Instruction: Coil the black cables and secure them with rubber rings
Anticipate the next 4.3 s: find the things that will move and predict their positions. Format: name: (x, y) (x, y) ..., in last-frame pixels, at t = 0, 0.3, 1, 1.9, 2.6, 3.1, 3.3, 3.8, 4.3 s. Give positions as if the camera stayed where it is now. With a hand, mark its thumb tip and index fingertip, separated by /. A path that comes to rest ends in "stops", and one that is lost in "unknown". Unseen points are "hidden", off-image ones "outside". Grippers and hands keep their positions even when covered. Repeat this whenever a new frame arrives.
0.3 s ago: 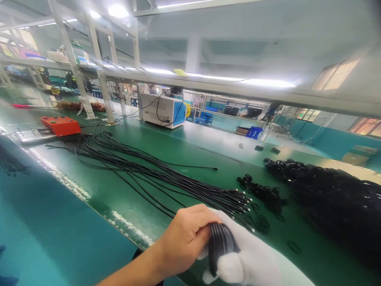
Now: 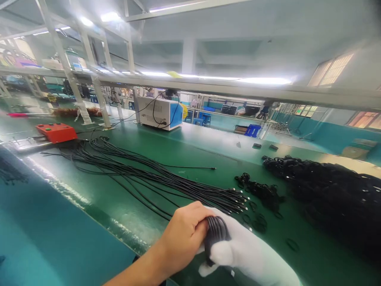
black cable: (215, 237) (219, 233) (214, 234) (222, 225) (227, 231) (287, 205) (288, 203) (262, 204) (260, 218)
black rubber ring: hidden hidden hidden hidden hidden hidden hidden (243, 198) (238, 218)
left hand: (205, 221)/(222, 226) (209, 220)/(219, 216) (208, 223)/(205, 220) (212, 243)/(212, 238) (214, 219)/(226, 218) (234, 208)/(237, 212) (248, 212)/(250, 217) (240, 198)/(237, 201) (230, 205)/(225, 213)
right hand: (209, 259)/(197, 222) (213, 242)/(201, 226) (207, 236)/(201, 235) (219, 216)/(209, 218) (219, 237)/(213, 239) (287, 194)/(273, 190) (289, 197)/(269, 192) (251, 198)/(247, 192) (266, 229)/(246, 215)

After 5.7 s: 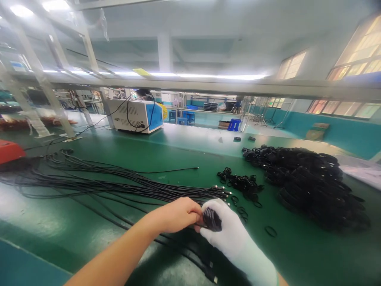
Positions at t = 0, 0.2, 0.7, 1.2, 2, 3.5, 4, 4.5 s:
black cable: (212, 219) (233, 220) (226, 224) (207, 222) (204, 222) hidden hidden hidden
black rubber ring: (201, 222) (216, 230) (214, 220) hidden hidden hidden hidden hidden
black cable: (140, 172) (140, 172) (140, 172) (140, 172) (140, 172) (140, 172) (140, 172) (151, 171)
left hand: (197, 223)/(201, 234) (204, 236)/(209, 235) (208, 208)/(207, 202) (199, 209)/(215, 201) (194, 209)/(207, 203) unknown
right hand: (204, 234)/(203, 220) (234, 242)/(216, 216) (225, 241)/(210, 214) (213, 228)/(197, 208) (206, 227)/(197, 209) unknown

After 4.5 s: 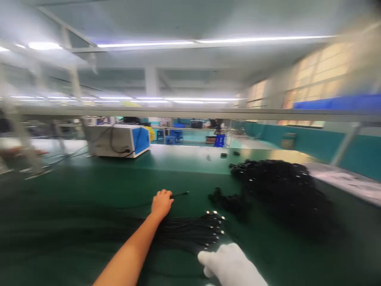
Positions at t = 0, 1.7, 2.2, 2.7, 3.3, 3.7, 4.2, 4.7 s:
black cable: (137, 206) (220, 269) (202, 281) (204, 275) outside (209, 269) (210, 285) outside
right hand: outside/(204, 281) (237, 209)/(224, 199) (211, 275)/(187, 278) (219, 232)/(207, 227) (214, 280)/(188, 273) (205, 252)/(195, 244) (212, 262)/(200, 257) (197, 282)/(186, 273)

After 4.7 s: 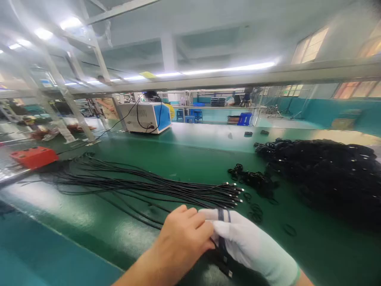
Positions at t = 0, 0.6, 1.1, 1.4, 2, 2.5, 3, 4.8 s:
black cable: (222, 237) (214, 232) (217, 227) (208, 239) (220, 245) (177, 266) (221, 240) (210, 231)
left hand: (213, 237)/(206, 237) (192, 228)/(199, 235) (199, 243)/(199, 257) (207, 244)/(195, 239) unknown
right hand: (214, 225)/(204, 218) (214, 216)/(205, 208) (213, 211)/(204, 202) (203, 228)/(195, 222) (222, 235)/(199, 233) outside (222, 245)/(187, 273) (206, 205)/(193, 202)

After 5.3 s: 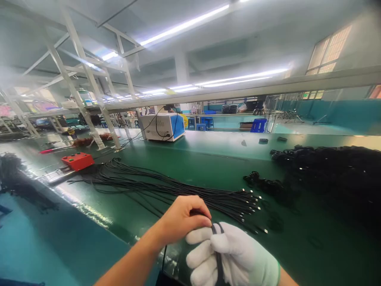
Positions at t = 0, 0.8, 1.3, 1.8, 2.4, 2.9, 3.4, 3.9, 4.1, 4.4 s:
black cable: (218, 254) (217, 258) (223, 226) (213, 264) (221, 229) (210, 245) (213, 259) (211, 254) (210, 245) (214, 247)
left hand: (211, 222)/(211, 224) (209, 234)/(209, 231) (198, 261)/(204, 263) (205, 236)/(206, 233) (194, 258)/(203, 259) (206, 242)/(198, 240) (205, 231)/(201, 237) (202, 232)/(205, 233) (200, 237)/(206, 231) (205, 248)/(207, 240)
right hand: (223, 248)/(212, 244) (215, 249)/(211, 252) (220, 207)/(212, 201) (211, 248)/(209, 253) (218, 208)/(210, 202) (204, 237)/(196, 237) (208, 245)/(197, 252) (209, 245)/(196, 250) (209, 249)/(196, 259) (213, 264)/(209, 284)

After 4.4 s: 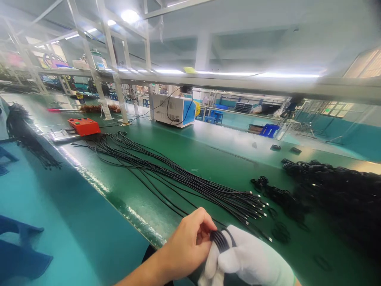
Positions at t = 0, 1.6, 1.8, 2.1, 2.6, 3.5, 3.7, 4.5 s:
black cable: (223, 245) (230, 250) (230, 244) (236, 235) (235, 234) (240, 227) (242, 235) (247, 232)
left hand: (209, 242)/(214, 235) (219, 238)/(241, 244) (219, 229)/(238, 238) (223, 221)/(233, 218) (223, 216)/(226, 219) (229, 230)/(228, 228) (225, 218)/(231, 215) (235, 216)/(236, 213)
right hand: (223, 264)/(216, 284) (241, 265)/(226, 210) unknown

